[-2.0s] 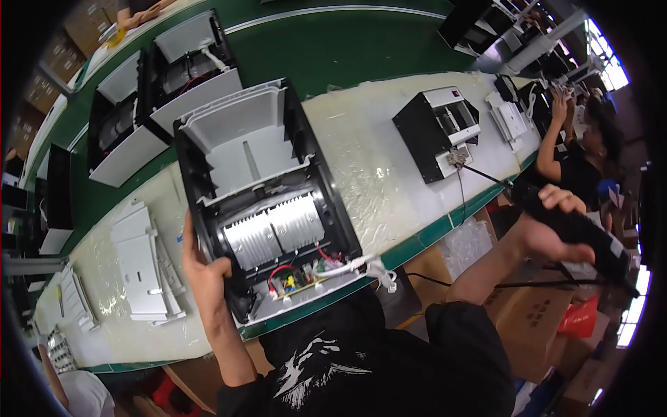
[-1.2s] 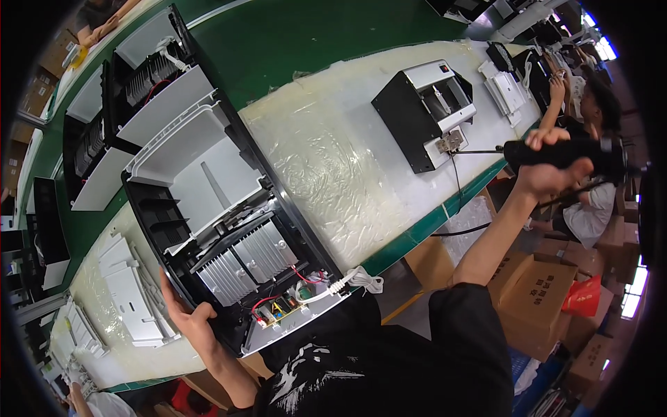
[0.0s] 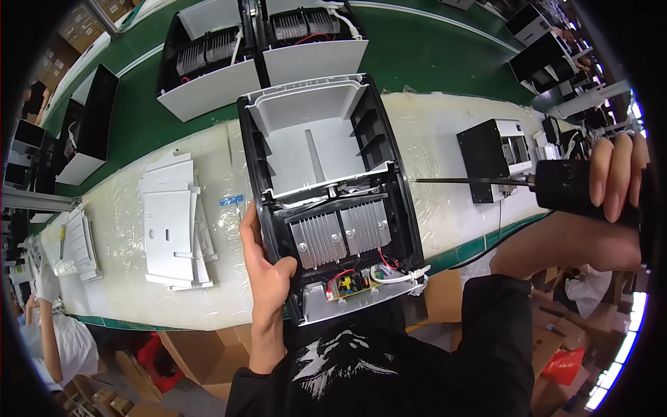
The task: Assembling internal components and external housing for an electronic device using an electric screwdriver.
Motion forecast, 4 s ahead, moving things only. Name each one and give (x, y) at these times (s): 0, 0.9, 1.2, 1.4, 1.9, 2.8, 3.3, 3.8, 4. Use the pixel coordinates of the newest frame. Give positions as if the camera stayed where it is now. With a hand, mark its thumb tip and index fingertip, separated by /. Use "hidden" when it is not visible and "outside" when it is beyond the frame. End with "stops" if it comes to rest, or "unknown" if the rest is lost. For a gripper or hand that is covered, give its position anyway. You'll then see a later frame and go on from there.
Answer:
black electric screwdriver: hidden (500, 102) (490, 112) (486, 117) (482, 131) (513, 112) (592, 243) (580, 232) (584, 209)
black and white device housing: (328, 198) (328, 192) (328, 190) (328, 191) (327, 191) (331, 192) (327, 190) (322, 186) (322, 186)
left hand: (288, 264)/(260, 202) (290, 262)/(259, 201) (291, 263)/(260, 200) (290, 263)/(259, 201) (291, 263)/(259, 203) (291, 263)/(259, 203) (282, 260)/(249, 201) (277, 262)/(240, 202) (277, 263)/(241, 202)

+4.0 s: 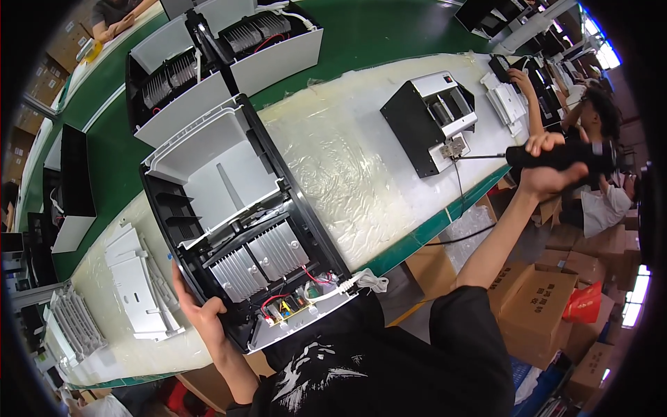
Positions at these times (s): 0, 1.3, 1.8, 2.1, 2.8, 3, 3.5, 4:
black electric screwdriver: (561, 157) (19, 185) hidden (26, 189) (63, 215) (61, 224) (68, 222) (72, 246)
left hand: (218, 303)/(177, 256) (230, 291)/(199, 243) (228, 295)/(196, 247) (227, 297)/(197, 250) (225, 305)/(194, 261) (225, 304)/(195, 260) (226, 303)/(197, 262) (227, 305)/(202, 262)

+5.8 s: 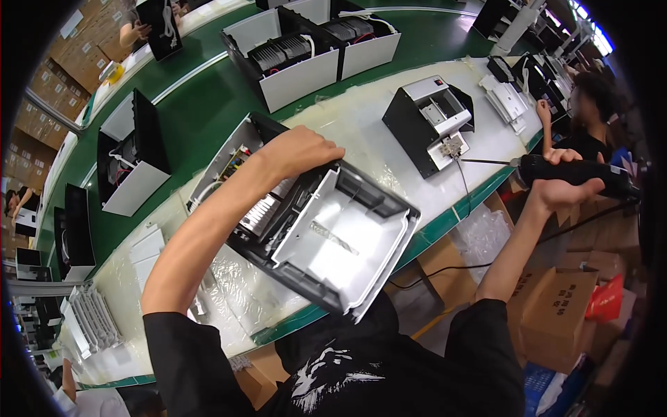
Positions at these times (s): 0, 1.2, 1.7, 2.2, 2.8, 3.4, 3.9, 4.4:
black electric screwdriver: (575, 175) (494, 70) (507, 119) (508, 251) (501, 212) (489, 228) (489, 236) (479, 217)
black and white device housing: (302, 214) (286, 211) (290, 218) (291, 220) (297, 211) stops
left hand: (316, 158)/(326, 155) (261, 299)/(273, 301) (264, 292)/(273, 294) (266, 293)/(276, 295) (261, 288)/(273, 293) (265, 291)/(277, 291) (264, 287)/(276, 291) (262, 285)/(275, 291)
right hand: (603, 190)/(593, 148) (497, 55)/(492, 62) unknown

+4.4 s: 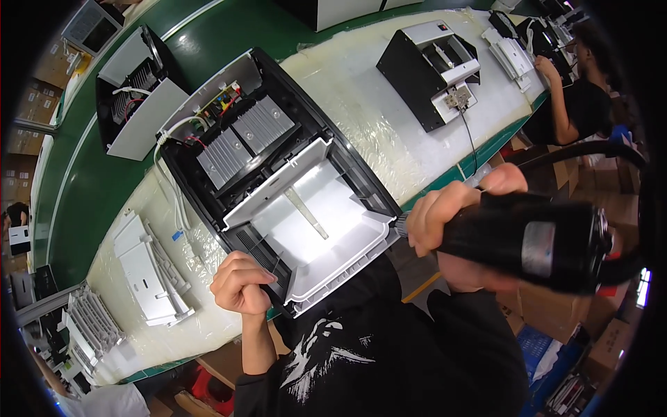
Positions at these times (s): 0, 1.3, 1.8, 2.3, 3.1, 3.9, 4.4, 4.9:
black electric screwdriver: (509, 238) (533, 23) (573, 148) (521, 369) (377, 393) (379, 380) (376, 374) (372, 373)
black and white device housing: (279, 179) (288, 168) (278, 179) (276, 187) (267, 186) (267, 182) (261, 190) (262, 186)
left hand: (248, 270)/(262, 276) (275, 272)/(288, 273) (283, 268)/(296, 263) (284, 264)/(293, 263) (288, 269)/(295, 268) (291, 271)/(297, 268) (292, 268)/(296, 270) (289, 262)/(298, 264)
right hand: (522, 313)/(498, 171) (551, 14)/(522, 7) unknown

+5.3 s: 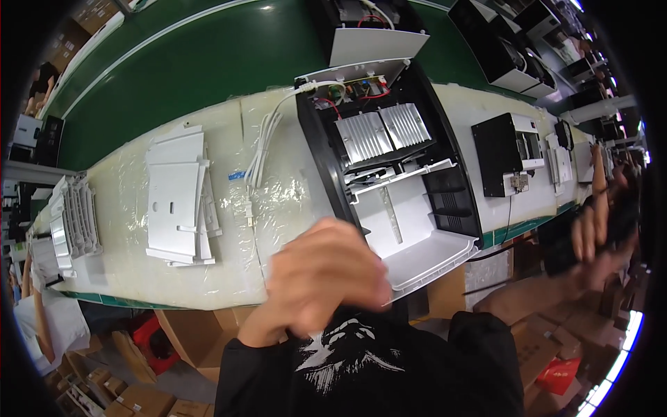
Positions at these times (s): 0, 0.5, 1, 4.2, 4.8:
black electric screwdriver: (589, 238) (452, 133) (447, 134) (453, 142) (453, 142)
right hand: (634, 225)/(609, 186) (454, 146)/(463, 123) (452, 152)/(459, 126) (584, 278)/(601, 206) (477, 235)/(471, 214)

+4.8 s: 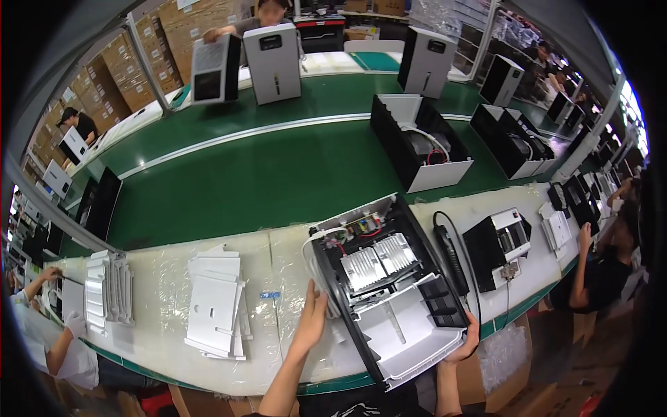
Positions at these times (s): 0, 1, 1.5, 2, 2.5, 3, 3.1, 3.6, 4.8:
black and white device housing: (388, 292) (267, 128) (278, 134) stops
black and white device housing: (419, 144) (434, 140) (433, 136) (422, 166) (400, 240) (337, 281) (324, 282) (316, 290) (315, 285)
bundled white power cord: (425, 144) (425, 144) (425, 144) (425, 144) (425, 144) (425, 144) (425, 144) (299, 276) (463, 284)
left hand: (327, 297)/(313, 283) (299, 142)/(306, 127) (304, 194)/(320, 181) (354, 241)/(371, 237) (351, 247)/(386, 241) (292, 322)/(311, 314) (277, 319)/(284, 307) (291, 334)/(263, 291) (397, 350)/(401, 329)
right hand: (472, 329)/(466, 312) (419, 147)/(428, 136) (425, 156)/(428, 149) (423, 149)/(433, 148) (385, 244)/(405, 240) (310, 356)/(326, 362) (297, 362)/(314, 366) (321, 261)/(302, 260) (459, 274)/(468, 264)

